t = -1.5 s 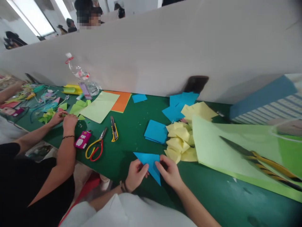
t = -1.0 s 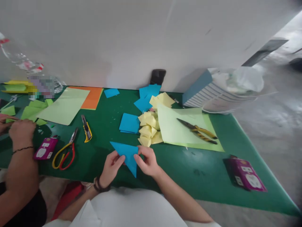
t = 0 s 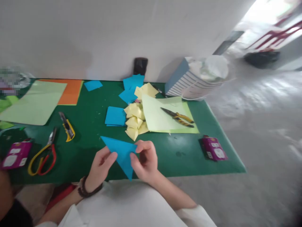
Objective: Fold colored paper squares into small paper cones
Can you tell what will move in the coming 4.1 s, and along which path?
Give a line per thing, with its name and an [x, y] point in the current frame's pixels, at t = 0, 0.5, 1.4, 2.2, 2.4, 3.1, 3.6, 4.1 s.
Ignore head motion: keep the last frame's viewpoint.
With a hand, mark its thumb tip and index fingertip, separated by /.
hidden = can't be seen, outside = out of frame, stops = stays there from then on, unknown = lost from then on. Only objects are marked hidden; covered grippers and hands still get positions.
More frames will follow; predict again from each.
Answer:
blue paper square: [123, 153] [121, 153] [120, 154] [121, 152] [120, 151] [118, 145] [120, 146] [120, 147]
left hand: [116, 152]/[119, 155] [112, 144]/[116, 147] [99, 139]/[108, 138] [94, 138]/[101, 141] [106, 142]/[106, 142] [115, 154]/[118, 147] [116, 152]/[120, 148] [120, 154]/[120, 147]
right hand: [133, 153]/[136, 153] [125, 149]/[126, 137] [124, 151]/[126, 140] [124, 150]/[124, 139] [125, 149]/[125, 139] [122, 144]/[121, 136] [120, 151]/[124, 152] [125, 165]/[131, 159]

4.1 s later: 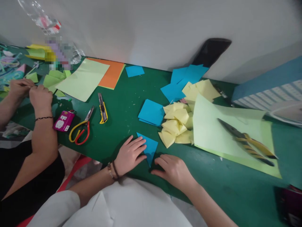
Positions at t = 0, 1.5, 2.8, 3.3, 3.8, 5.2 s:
blue paper square: [149, 148] [147, 151] [146, 153] [153, 156] [149, 155] [144, 150]
left hand: [147, 155]/[148, 147] [144, 152]/[148, 142] [143, 147]/[143, 139] [149, 156]/[148, 161] [136, 155]/[139, 158] [137, 149]/[139, 141]
right hand: [151, 170]/[158, 166] [154, 159]/[157, 152] [160, 156]/[158, 154] [163, 157]/[162, 156] [162, 161]/[154, 154] [151, 148]/[151, 146]

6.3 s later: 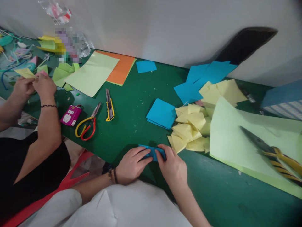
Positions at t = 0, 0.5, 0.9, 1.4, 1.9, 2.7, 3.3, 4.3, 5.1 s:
left hand: [147, 163]/[152, 158] [148, 164]/[152, 156] [149, 163]/[151, 155] [148, 163]/[151, 155] [148, 163]/[151, 156] [137, 160]/[151, 157] [138, 157]/[151, 156] [141, 151]/[150, 156] [145, 155]/[148, 156]
right hand: [158, 149]/[159, 147] [158, 149]/[159, 147] [161, 150]/[162, 146] [155, 176]/[153, 171] [169, 175]/[168, 172] [150, 159]/[150, 164] [149, 162]/[147, 163] [154, 159]/[154, 163] [173, 159]/[167, 152]

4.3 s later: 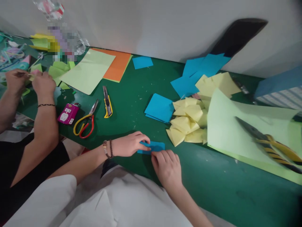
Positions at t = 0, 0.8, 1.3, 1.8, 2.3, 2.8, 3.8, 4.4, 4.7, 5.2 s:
blue paper square: [153, 148] [154, 148] [151, 146] [152, 155] [148, 158] [150, 154] [150, 147] stops
left hand: [141, 146]/[150, 151] [145, 149]/[148, 151] [142, 147]/[150, 144] [145, 151]/[154, 150] [146, 156]/[146, 158] [141, 160]/[141, 156] [144, 148]/[148, 144] stops
right hand: [154, 153]/[154, 157] [173, 152]/[167, 145] [168, 154]/[159, 152] [166, 160]/[157, 154] [158, 163]/[149, 158] [159, 164]/[155, 161] [159, 146]/[156, 143] stops

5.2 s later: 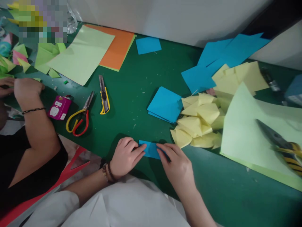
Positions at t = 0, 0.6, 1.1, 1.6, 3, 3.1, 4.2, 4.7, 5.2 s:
blue paper square: [151, 149] [151, 150] [153, 151] [155, 151] [156, 151] [156, 151] [157, 151] [157, 151] [155, 153]
left hand: [144, 151]/[146, 146] [144, 151]/[147, 145] [145, 152]/[149, 147] [148, 154]/[153, 153] [146, 153]/[153, 152] [145, 152]/[153, 152] [145, 153]/[153, 152] [143, 155]/[154, 156] [146, 156]/[156, 148]
right hand: [160, 149]/[157, 144] [161, 148]/[158, 143] [161, 148]/[157, 144] [164, 150]/[161, 145] [175, 177]/[174, 171] [167, 167]/[166, 165] [154, 174]/[149, 169] [173, 163]/[174, 157] [166, 164]/[165, 166]

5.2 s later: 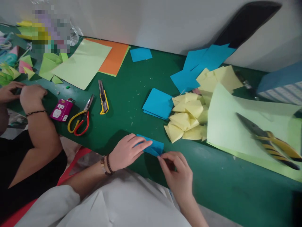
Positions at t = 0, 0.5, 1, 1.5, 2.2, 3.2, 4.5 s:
left hand: [144, 149]/[152, 142] [140, 156]/[141, 155] [143, 148]/[150, 143] [142, 150]/[147, 146] [141, 160]/[146, 152] [141, 161]/[146, 152] [141, 160]/[148, 151]
right hand: [161, 156]/[161, 158] [157, 163]/[150, 160] [155, 162]/[151, 158] [154, 155]/[152, 151] [153, 152]/[151, 150] [154, 152]/[150, 148] [152, 170]/[148, 165]

